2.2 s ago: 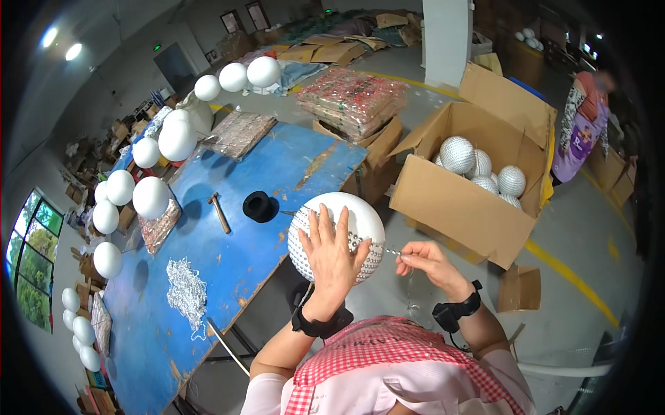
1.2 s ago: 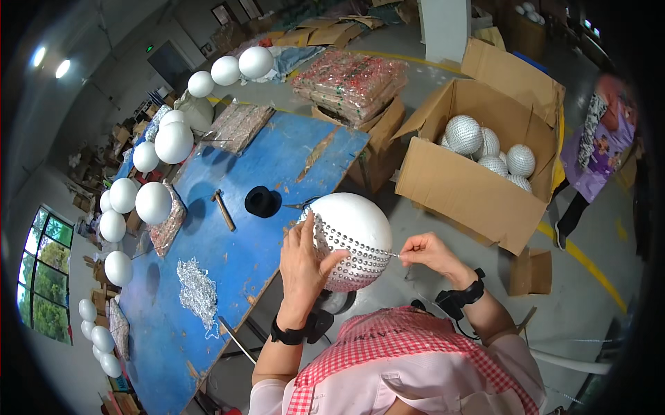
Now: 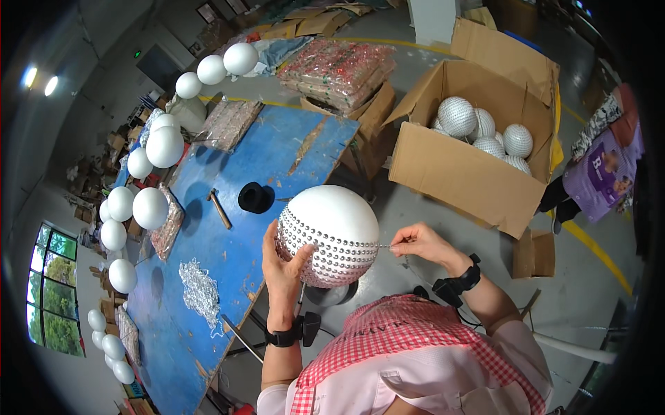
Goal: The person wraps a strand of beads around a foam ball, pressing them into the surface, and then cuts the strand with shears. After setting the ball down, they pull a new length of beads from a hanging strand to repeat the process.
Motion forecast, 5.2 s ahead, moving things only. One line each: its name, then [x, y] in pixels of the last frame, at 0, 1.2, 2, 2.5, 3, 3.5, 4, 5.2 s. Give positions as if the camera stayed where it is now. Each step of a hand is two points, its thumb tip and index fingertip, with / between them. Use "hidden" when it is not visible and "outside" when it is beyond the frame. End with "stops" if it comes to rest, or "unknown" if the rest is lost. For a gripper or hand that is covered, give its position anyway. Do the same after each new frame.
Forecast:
large white foam ball partly covered in beads: [327, 237] [328, 238] [315, 239] [325, 238] [330, 238] [321, 233] [339, 223] [332, 236]
silver bead strand: [386, 246] [383, 245] [367, 241] [396, 260] stops
left hand: [315, 246]/[279, 222] [288, 245]/[274, 232] [272, 245]/[261, 230] [287, 252]/[270, 234] [294, 253]/[277, 235] [280, 251]/[264, 235] [281, 247]/[266, 230] [291, 252]/[275, 234]
right hand: [393, 252]/[392, 252] [386, 249]/[387, 250] [379, 248]/[381, 247] [423, 245]/[421, 246] [452, 248]/[451, 253] [617, 254]/[627, 258] unknown

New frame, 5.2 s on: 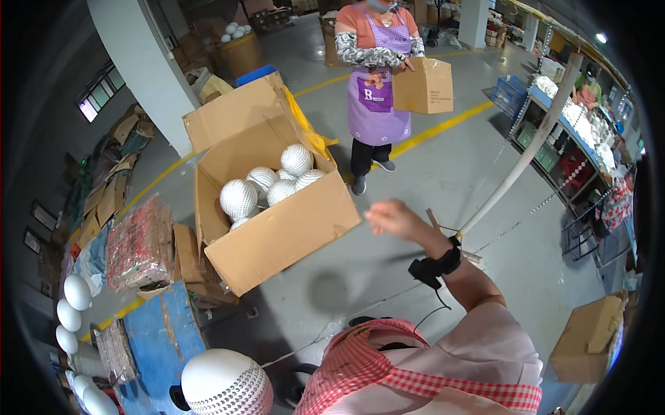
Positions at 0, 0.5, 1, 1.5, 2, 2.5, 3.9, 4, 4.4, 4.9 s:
right hand: [370, 212]/[377, 223] [353, 237]/[358, 245] [440, 146]/[464, 134] [511, 129]/[531, 129] [519, 128]/[539, 128] [506, 130]/[524, 125] [422, 182]/[429, 165] [417, 186]/[424, 169] [432, 168]/[451, 153] [447, 156]/[464, 146]

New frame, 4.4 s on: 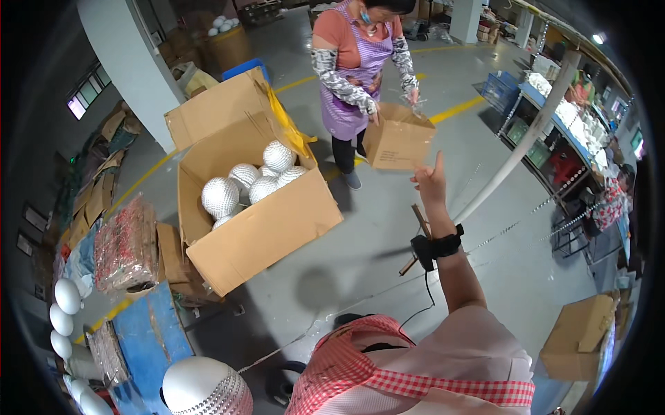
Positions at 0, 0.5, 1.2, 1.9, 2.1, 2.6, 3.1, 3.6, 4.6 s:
large white foam ball partly covered in beads: [207, 392] [204, 393] [199, 394] [193, 407] [194, 406] [195, 404] stops
silver bead strand: [255, 363] [255, 363] [255, 363] [248, 369] [235, 371] [233, 366] [231, 361] [219, 361] [217, 373]
left hand: outside outside [229, 407]/outside [223, 405]/[197, 397] [222, 398]/[196, 393] [224, 396]/[194, 394] [222, 397]/[202, 394] [223, 402]/[206, 388] [231, 396]/[202, 391]
right hand: [419, 168]/[440, 152] [435, 156]/[454, 146] [291, 240]/[282, 232] [263, 371]/[265, 371] [246, 369]/[252, 370] [241, 362]/[249, 364] [241, 358]/[246, 360] [225, 355]/[225, 359] [221, 369]/[220, 370]

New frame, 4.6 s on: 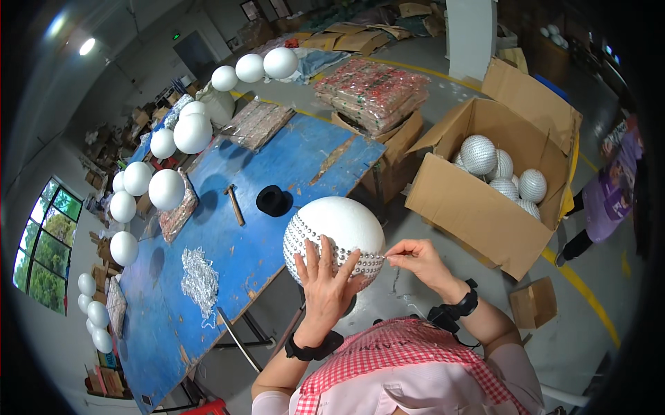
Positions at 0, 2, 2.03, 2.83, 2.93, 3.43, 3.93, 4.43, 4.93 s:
silver bead strand: [383, 256] [381, 246] [381, 245] [378, 242] [380, 243] [386, 247] [387, 252] stops
left hand: [360, 278]/[357, 251] [317, 252]/[325, 229] [314, 250]/[320, 226] [341, 264]/[320, 232] [340, 262]/[321, 233] [357, 270]/[316, 229] [345, 270]/[313, 238] [358, 280]/[317, 239] [341, 276]/[304, 246]
right hand: [391, 259]/[386, 257] [384, 247]/[386, 247] [384, 247]/[385, 247] [380, 248]/[382, 247] [383, 249]/[385, 248] [387, 255]/[389, 254] [388, 257]/[389, 257] stops

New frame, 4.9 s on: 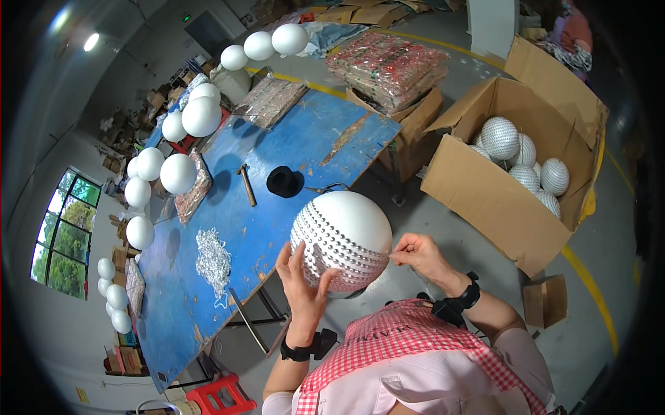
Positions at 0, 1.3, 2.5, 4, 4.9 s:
left hand: [339, 273]/[299, 243] [339, 272]/[294, 234] [330, 275]/[292, 246] [318, 266]/[285, 241] [340, 259]/[344, 238]
right hand: [392, 257]/[395, 255] [394, 254]/[397, 253] [393, 256]/[397, 255] [405, 254]/[396, 258] [400, 267]/[398, 263]

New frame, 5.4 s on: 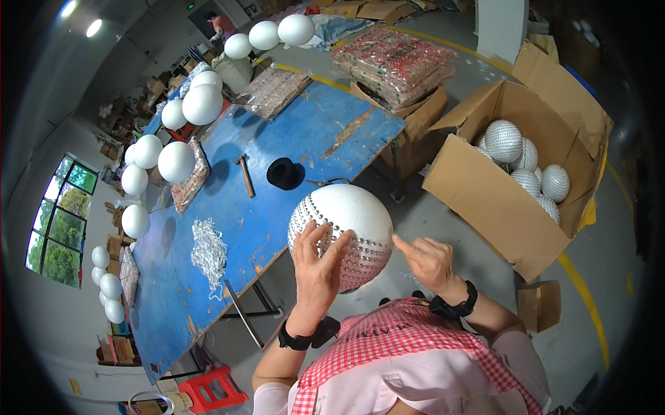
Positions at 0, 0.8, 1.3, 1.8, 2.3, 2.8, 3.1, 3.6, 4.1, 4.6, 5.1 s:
left hand: [342, 255]/[349, 234] [344, 259]/[352, 235] [351, 261]/[353, 232] [348, 261]/[353, 233] [343, 258]/[359, 235] [349, 265]/[365, 239] [351, 260]/[356, 233] [358, 261]/[368, 236] [347, 261]/[364, 235] [343, 253]/[360, 231] [349, 248]/[352, 227]
right hand: [406, 251]/[398, 238] [398, 250]/[397, 245] [410, 240]/[404, 249] [405, 243]/[400, 243] [390, 252]/[391, 246] [383, 250]/[385, 257] [388, 247]/[393, 256] [393, 242]/[395, 247] [399, 248]/[397, 246] [401, 246]/[392, 238] [408, 239]/[405, 235]

